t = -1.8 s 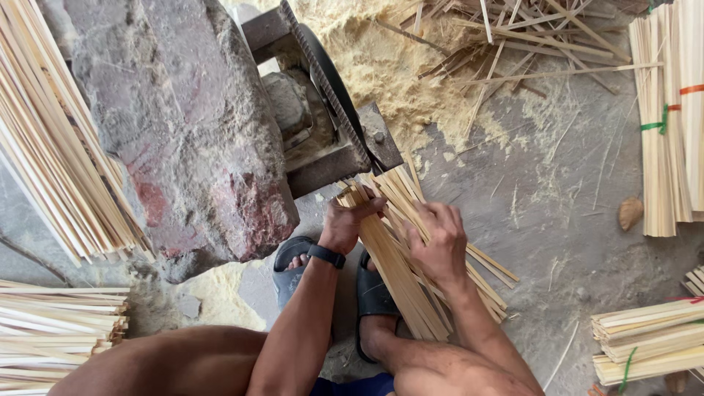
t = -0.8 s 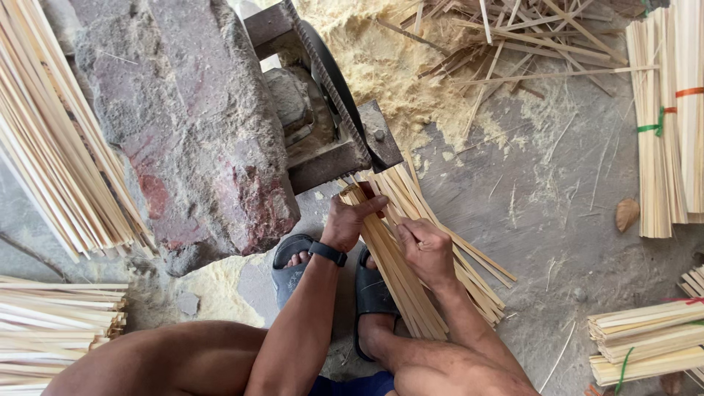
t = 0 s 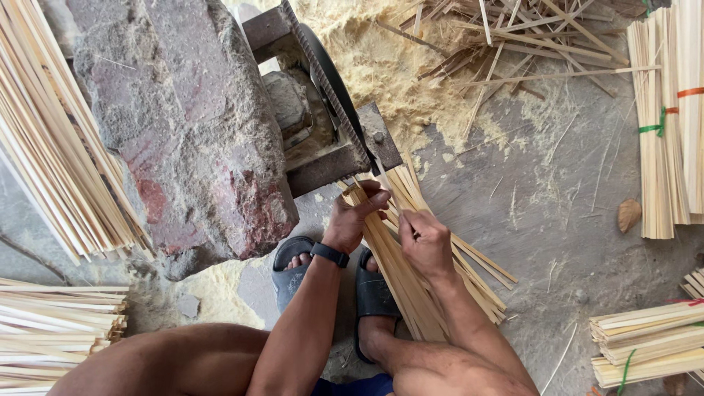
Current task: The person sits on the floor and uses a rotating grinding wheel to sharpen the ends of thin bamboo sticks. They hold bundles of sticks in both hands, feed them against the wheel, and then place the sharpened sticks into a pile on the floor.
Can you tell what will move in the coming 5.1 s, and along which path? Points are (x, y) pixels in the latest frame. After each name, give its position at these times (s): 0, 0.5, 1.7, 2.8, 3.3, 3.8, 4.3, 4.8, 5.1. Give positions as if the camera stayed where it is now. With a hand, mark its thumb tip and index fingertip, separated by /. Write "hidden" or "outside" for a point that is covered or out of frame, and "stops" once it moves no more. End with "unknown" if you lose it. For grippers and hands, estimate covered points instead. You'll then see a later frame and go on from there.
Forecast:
bundle of thin bamboo sticks: (391, 261) (384, 275) (381, 271) (385, 268) stops
left hand: (382, 196)/(380, 186) (379, 222)/(374, 216) (372, 214)/(368, 206) (373, 212)/(371, 206) (374, 209)/(369, 197) (376, 216)/(373, 200) (372, 214)/(370, 205) (373, 210)/(370, 206) (374, 207)/(368, 203)
right hand: (402, 213)/(400, 207) (400, 233)/(406, 220) (399, 228)/(407, 215) (395, 212)/(392, 208) (377, 192)/(378, 190) (383, 252)/(388, 240) (405, 233)/(406, 224) (388, 209)/(389, 204) (404, 223)/(405, 218)

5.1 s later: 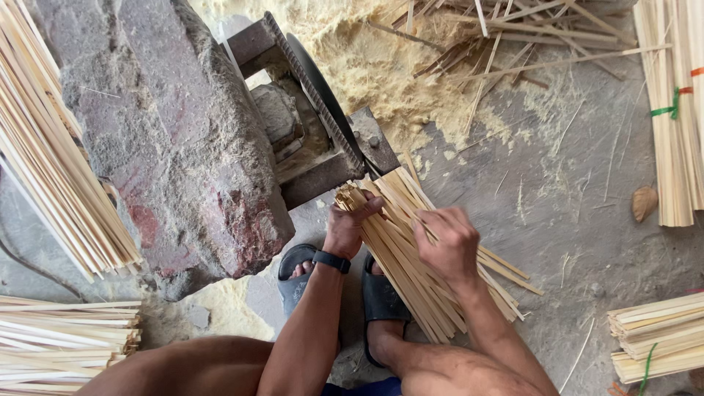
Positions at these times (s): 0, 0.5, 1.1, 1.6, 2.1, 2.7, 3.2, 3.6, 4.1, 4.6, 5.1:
right hand: (413, 215)/(414, 209) (384, 183)/(384, 177) (382, 178)/(381, 174) (412, 235)/(415, 220) (392, 189)/(391, 183) (383, 184)/(383, 175) (414, 239)/(418, 221) (385, 191)/(385, 181) (407, 222)/(405, 215) (380, 182)/(380, 185) (384, 193)/(385, 184)

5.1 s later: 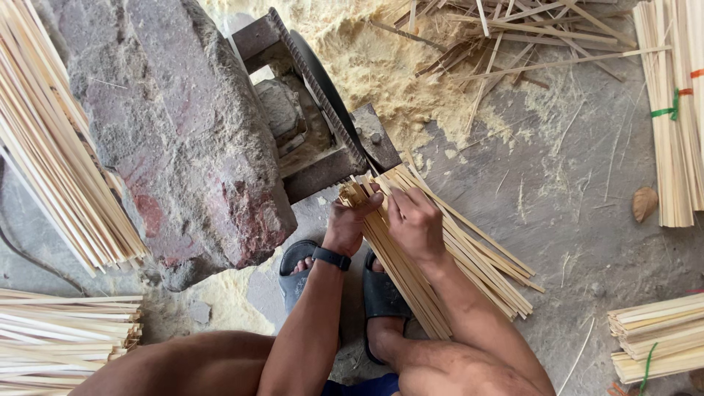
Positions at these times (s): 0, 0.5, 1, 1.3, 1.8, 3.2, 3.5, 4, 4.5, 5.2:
left hand: (378, 196)/(375, 186) (384, 198)/(380, 190) (384, 208)/(382, 198) (384, 209)/(385, 198) (381, 201)/(376, 194) (377, 199)/(379, 198) (378, 198)/(381, 196) (384, 198)/(386, 195) (381, 206)/(380, 200) (376, 200)/(373, 198)
right hand: (386, 190)/(386, 181) (404, 221)/(403, 215) (402, 198)/(402, 193) (409, 225)/(404, 218) (384, 180)/(385, 170) (392, 201)/(391, 188) (390, 191)/(388, 181) (404, 205)/(402, 197) (409, 206)/(407, 202) (416, 210)/(415, 205)

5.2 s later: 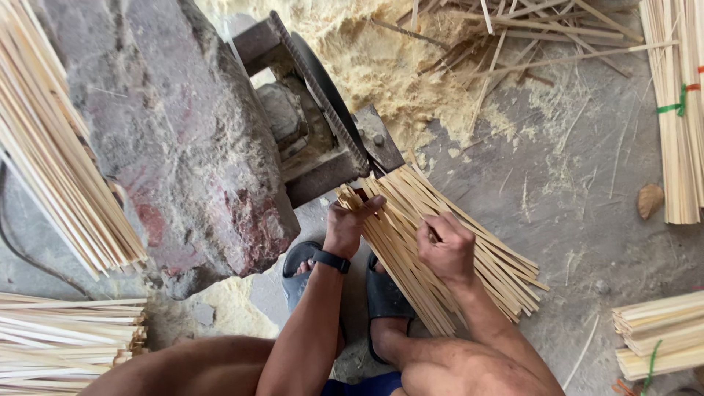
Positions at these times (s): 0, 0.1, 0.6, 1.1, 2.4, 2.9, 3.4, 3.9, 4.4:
left hand: (379, 201)/(377, 198) (383, 199)/(382, 198) (387, 200)/(384, 193) (383, 200)/(382, 193) (382, 209)/(384, 192) (386, 204)/(386, 198) (385, 203)/(380, 197) (384, 208)/(385, 190) (391, 211)/(385, 204)
right hand: (421, 210)/(419, 205) (414, 206)/(412, 200) (424, 222)/(431, 207) (390, 185)/(389, 175) (397, 190)/(394, 181) (407, 239)/(407, 229) (386, 181)/(386, 174) (390, 187)/(389, 182) (410, 243)/(409, 236)

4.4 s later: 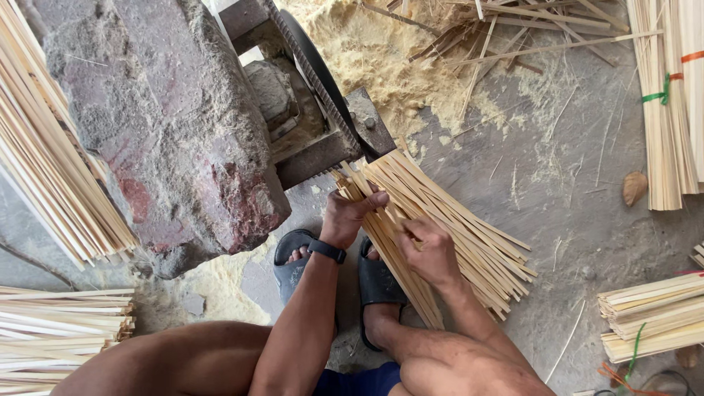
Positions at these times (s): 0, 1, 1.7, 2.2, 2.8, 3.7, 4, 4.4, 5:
left hand: (382, 197)/(376, 191) (373, 184)/(379, 177) (383, 195)/(385, 181) (376, 190)/(379, 178) (375, 201)/(376, 180) (368, 190)/(372, 180) (375, 194)/(372, 193) (379, 188)/(378, 185) (375, 195)/(368, 190)
right hand: (401, 229)/(400, 222) (400, 197)/(398, 199) (411, 213)/(408, 204) (382, 169)/(381, 159) (395, 187)/(394, 177) (396, 181)/(393, 172) (387, 179)/(387, 170) (403, 202)/(406, 191) (382, 177)/(380, 179)

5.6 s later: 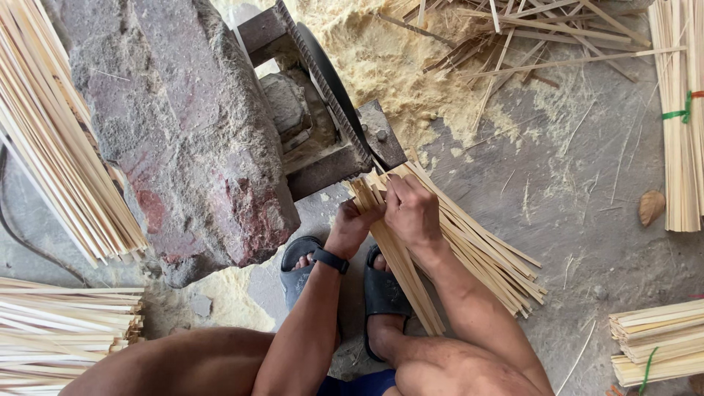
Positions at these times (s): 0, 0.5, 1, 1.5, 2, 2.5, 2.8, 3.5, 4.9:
left hand: (387, 204)/(390, 200) (387, 199)/(391, 189) (392, 201)/(393, 200) (389, 204)/(386, 196) (385, 200)/(389, 189) (387, 196)/(389, 192) (385, 193)/(390, 184) (386, 193)/(392, 182) (387, 201)/(393, 194)
right hand: (387, 172)/(383, 169) (404, 213)/(400, 207) (412, 222)/(420, 201) (389, 174)/(387, 169) (401, 202)/(400, 193) (405, 222)/(416, 203) (389, 186)/(389, 176) (384, 174)/(382, 161) (403, 210)/(403, 199)

